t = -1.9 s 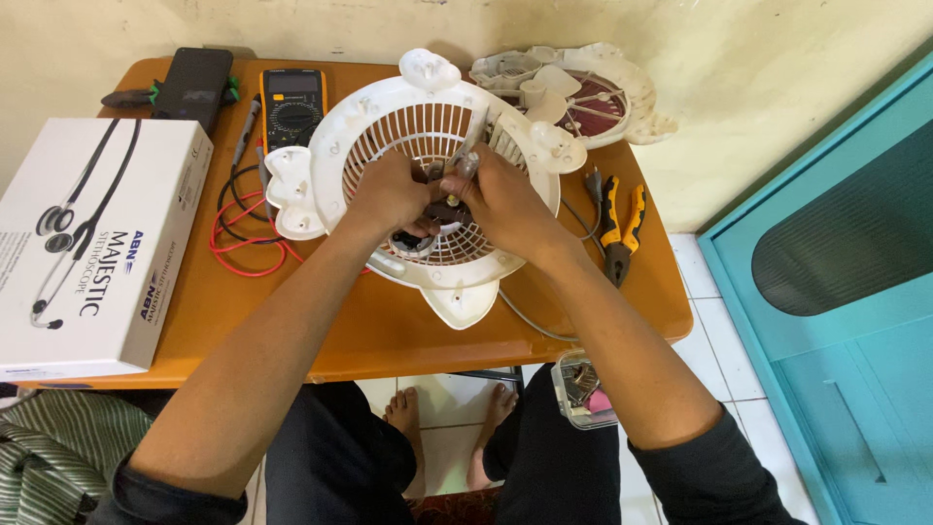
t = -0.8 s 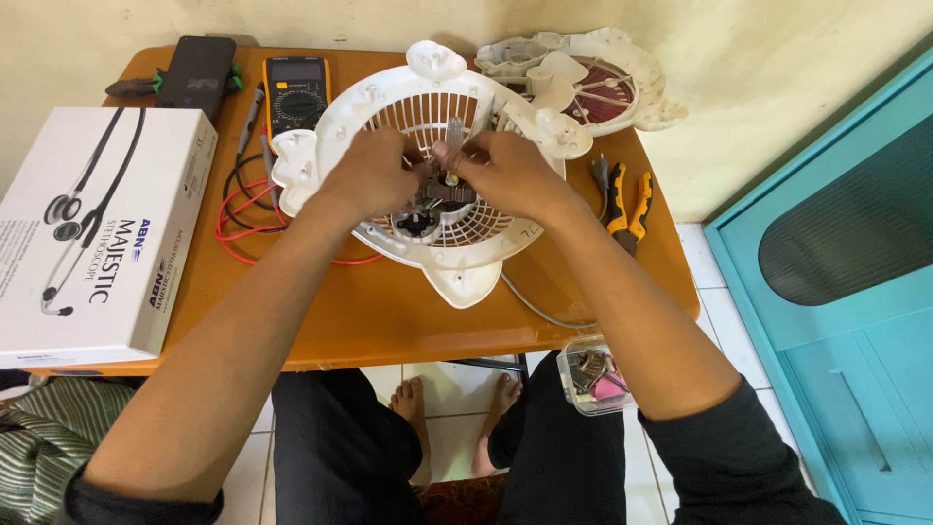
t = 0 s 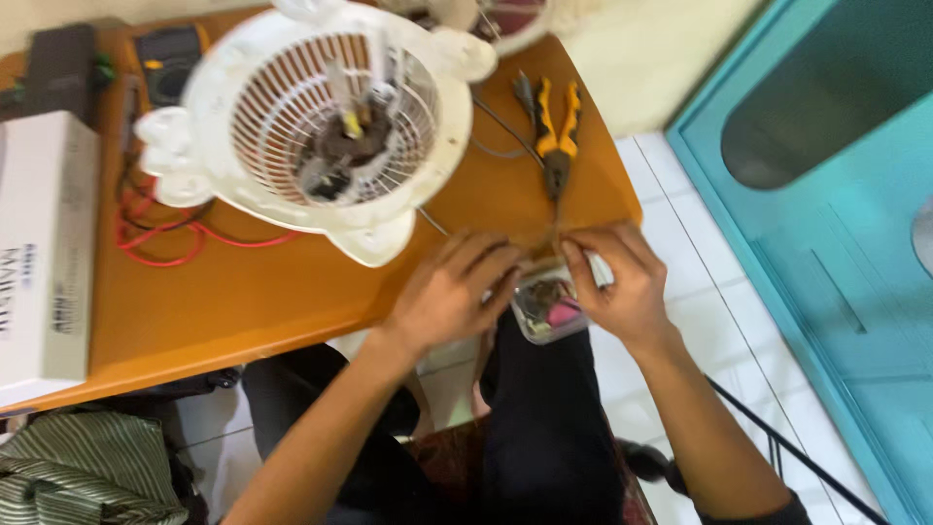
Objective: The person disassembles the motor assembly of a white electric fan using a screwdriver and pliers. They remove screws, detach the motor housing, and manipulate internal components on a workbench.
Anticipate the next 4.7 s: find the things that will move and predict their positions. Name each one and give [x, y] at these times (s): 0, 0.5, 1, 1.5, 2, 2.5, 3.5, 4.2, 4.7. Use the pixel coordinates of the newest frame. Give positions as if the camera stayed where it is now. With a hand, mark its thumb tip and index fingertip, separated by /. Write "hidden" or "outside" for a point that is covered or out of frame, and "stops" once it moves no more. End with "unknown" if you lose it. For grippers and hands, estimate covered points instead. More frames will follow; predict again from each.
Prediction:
cylindrical metal rotor with shaft: [542, 298] [534, 309] [526, 321] [531, 310] [550, 307] [452, 160] [356, 156] [303, 131] [341, 125]
fan motor stator with coil: [354, 137] [354, 137] [354, 137] [354, 137] [354, 137] hidden hidden [326, 130] [293, 103]
left hand: [514, 279]/[520, 254] [547, 311]/[559, 284] [534, 326]/[543, 304] [549, 322]/[553, 287] [575, 317]/[572, 268] [424, 136]/[395, 83] [320, 114]/[304, 80] [282, 89]/[243, 76] [296, 91]/[253, 42]
right hand: [570, 247]/[572, 241] [584, 291]/[584, 285] [595, 284]/[584, 280] [570, 305]/[580, 274] [579, 282]/[585, 276] [405, 56]/[433, 80] [341, 86]/[331, 60] [357, 150]/[334, 85] [295, 99]/[264, 31]

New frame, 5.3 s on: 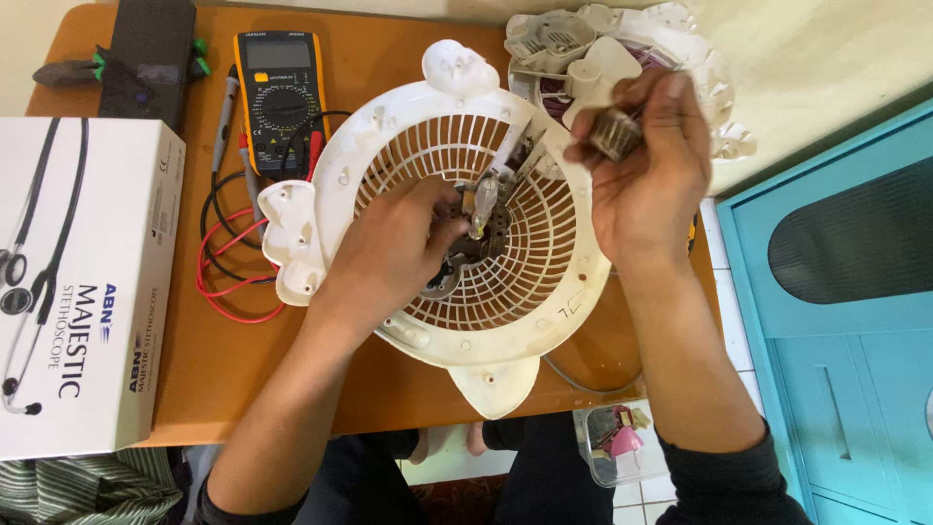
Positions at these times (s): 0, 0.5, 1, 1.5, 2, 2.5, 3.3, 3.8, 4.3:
cylindrical metal rotor with shaft: [614, 134] [507, 211] [510, 222] [599, 196] [544, 231] [568, 205] hidden hidden hidden
clear-handled yellow screwdriver: [483, 207] [478, 210] [478, 215] [554, 187] [523, 223] [516, 250] hidden hidden hidden
fan motor stator with coil: [478, 230] [463, 242] [465, 239] [482, 229] [471, 233] stops
left hand: [457, 221]/[449, 197] [450, 222]/[437, 223] [458, 223]/[447, 216] [459, 237]/[444, 207] [444, 241]/[444, 224] stops
right hand: [666, 85]/[626, 104] [464, 235]/[469, 204] [470, 241]/[478, 218] [552, 168]/[550, 175] [510, 243]/[532, 227] [535, 208]/[532, 192] [492, 304]/[468, 251] [497, 297]/[459, 245] [500, 300]/[458, 246]

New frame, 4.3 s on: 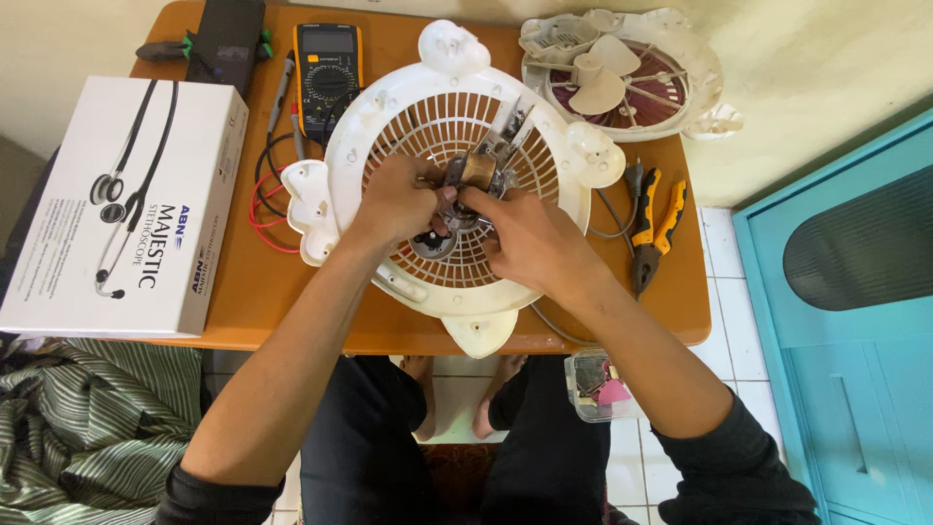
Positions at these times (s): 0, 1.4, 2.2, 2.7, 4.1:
left hand: [452, 193]/[453, 186] [453, 189]/[453, 189] [450, 185]/[453, 189] [452, 188]/[454, 189] [455, 215]/[453, 196]
right hand: [499, 243]/[466, 195] [490, 243]/[476, 208] [484, 247]/[459, 205] [488, 242]/[460, 200] [472, 240]/[469, 213]

